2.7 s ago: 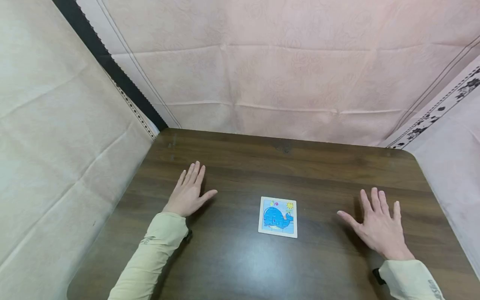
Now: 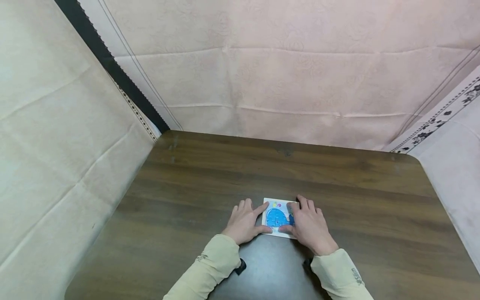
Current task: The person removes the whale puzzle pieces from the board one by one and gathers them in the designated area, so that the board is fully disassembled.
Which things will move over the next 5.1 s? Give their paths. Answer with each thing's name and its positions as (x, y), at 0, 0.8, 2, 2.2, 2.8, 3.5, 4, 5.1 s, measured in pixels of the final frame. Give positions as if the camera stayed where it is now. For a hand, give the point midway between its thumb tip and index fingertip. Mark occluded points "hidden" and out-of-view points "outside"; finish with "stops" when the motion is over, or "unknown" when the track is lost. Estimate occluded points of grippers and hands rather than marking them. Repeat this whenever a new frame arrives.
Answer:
right hand: (283, 217) (268, 210) stops

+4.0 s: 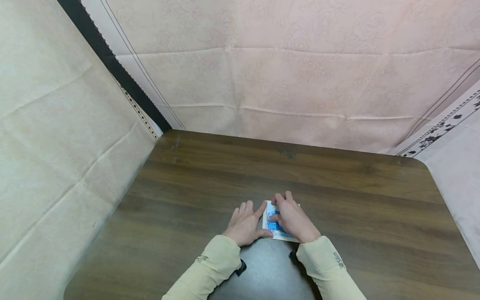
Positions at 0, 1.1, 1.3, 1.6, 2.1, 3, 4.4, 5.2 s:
light blue corner puzzle piece with whale head: (271, 208) (271, 208) (271, 208) (271, 207) (271, 207) (273, 209) (333, 217) (334, 217)
left hand: (268, 218) (269, 217) (269, 217) (269, 217) (269, 217) (269, 229) stops
right hand: (269, 211) (269, 211) (269, 211) (269, 211) (270, 209) (273, 207) (334, 215) (333, 217)

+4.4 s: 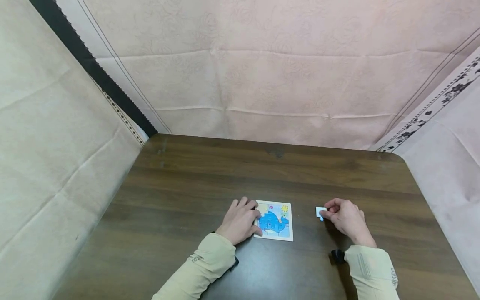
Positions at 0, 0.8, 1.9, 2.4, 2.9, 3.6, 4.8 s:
right hand: (321, 211) (321, 213) (320, 212) (315, 206) (273, 213) (269, 214) (269, 212)

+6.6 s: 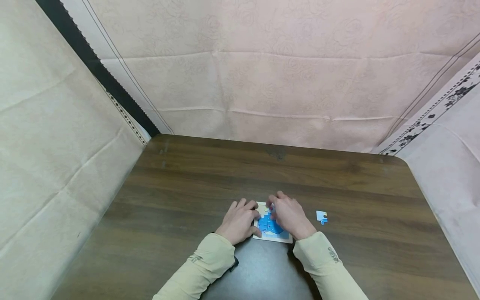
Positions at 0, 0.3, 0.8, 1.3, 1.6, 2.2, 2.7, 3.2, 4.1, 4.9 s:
puzzle piece with pink dot and yellow tab: (271, 209) (271, 209) (273, 209) (273, 212) (286, 211) (338, 212) (342, 217) (340, 219) stops
right hand: (267, 212) (267, 211) (269, 212) (269, 212) (285, 210) (337, 209) (342, 213) (339, 216) stops

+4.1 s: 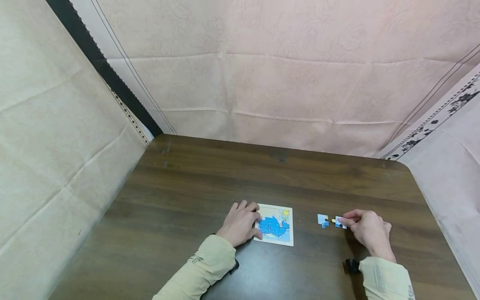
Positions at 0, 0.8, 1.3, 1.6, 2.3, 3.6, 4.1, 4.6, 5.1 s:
right hand: (340, 220) (339, 219) (338, 220) (337, 220) (322, 210) (279, 219) stops

